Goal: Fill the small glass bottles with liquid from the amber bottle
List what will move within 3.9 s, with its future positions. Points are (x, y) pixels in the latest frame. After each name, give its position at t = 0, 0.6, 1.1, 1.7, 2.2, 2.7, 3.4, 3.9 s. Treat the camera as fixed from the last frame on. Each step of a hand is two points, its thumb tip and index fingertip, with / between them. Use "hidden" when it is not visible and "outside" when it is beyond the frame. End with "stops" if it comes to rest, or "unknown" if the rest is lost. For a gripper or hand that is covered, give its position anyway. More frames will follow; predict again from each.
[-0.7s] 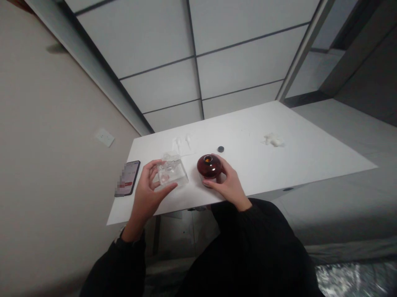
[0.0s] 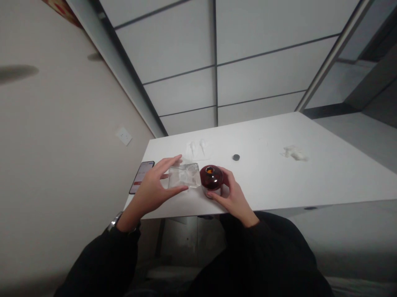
small square clear glass bottle: (184, 176) (187, 173) (188, 170) stops
left hand: (190, 186)/(183, 157) (193, 184)/(187, 159) (194, 182)/(191, 157) (197, 181)/(193, 156) (197, 180)/(194, 155) (198, 180)/(195, 155) (197, 179)/(197, 155) (198, 181)/(198, 156)

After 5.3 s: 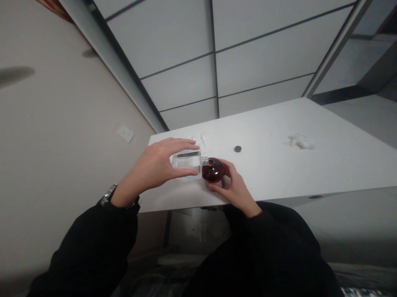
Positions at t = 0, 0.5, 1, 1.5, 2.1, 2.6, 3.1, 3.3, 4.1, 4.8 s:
small square clear glass bottle: (189, 161) (190, 160) (190, 160) (191, 159) (190, 158) (191, 158) (193, 157) (193, 158) (196, 157) (201, 158)
left hand: (198, 172)/(198, 149) (198, 170)/(200, 149) (199, 171)/(198, 152) (199, 168)/(200, 151) (200, 168)/(202, 152) (201, 167)/(202, 152) (202, 167)/(204, 153) (203, 168)/(204, 153) (206, 166)/(207, 152) (214, 166)/(211, 154)

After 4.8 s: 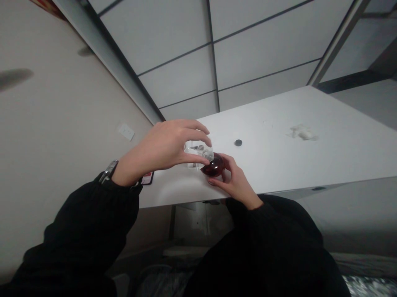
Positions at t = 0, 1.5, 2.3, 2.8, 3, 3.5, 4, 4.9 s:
small square clear glass bottle: (198, 152) (211, 150) (214, 150) (215, 150) (214, 150) (214, 149) (213, 149) (200, 137)
left hand: (211, 160)/(208, 148) (234, 150)/(219, 149) (239, 149)/(220, 150) (240, 149)/(220, 150) (241, 150)/(222, 150) (241, 149)/(221, 149) (236, 147)/(219, 148) (198, 147)/(200, 116)

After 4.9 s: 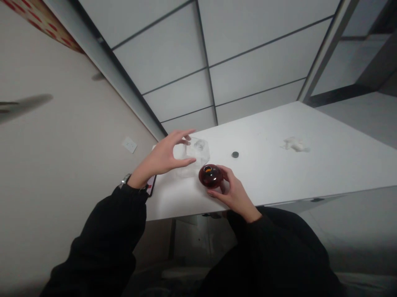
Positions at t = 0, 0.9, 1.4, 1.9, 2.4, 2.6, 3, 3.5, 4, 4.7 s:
large amber bottle: (211, 178) (220, 174) (225, 164) (227, 162) (227, 161) (231, 164) (238, 166) (234, 166) (227, 170) (225, 172)
small square clear glass bottle: (197, 151) (198, 164) (200, 162) (197, 164) (201, 165) stops
small square clear glass bottle: (185, 171) hidden hidden hidden (183, 171) (183, 188) (205, 188) stops
left hand: (196, 160)/(197, 132) (199, 170)/(197, 153) (201, 173)/(198, 157) (203, 173)/(197, 154) (188, 177)/(181, 160) (186, 195)/(180, 176) (211, 199)/(192, 171) unknown
right hand: (207, 192)/(214, 167) (215, 184)/(225, 162) (219, 177)/(231, 157) (221, 173)/(237, 154) (217, 173)/(231, 151) (220, 173)/(234, 154) (226, 175)/(241, 154) (229, 175)/(239, 155) (231, 177)/(230, 157) (233, 177)/(225, 159)

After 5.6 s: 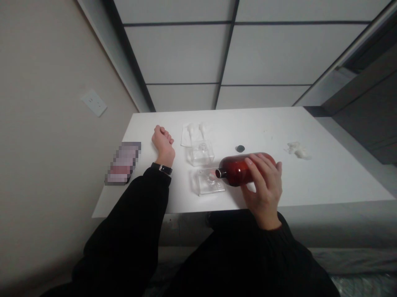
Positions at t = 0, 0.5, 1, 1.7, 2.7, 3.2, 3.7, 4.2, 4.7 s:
large amber bottle: (246, 169) (246, 169) (248, 169) (249, 169) (250, 169) (252, 169) stops
right hand: (245, 174)/(246, 159) (247, 174)/(245, 159) (251, 174)/(245, 160) stops

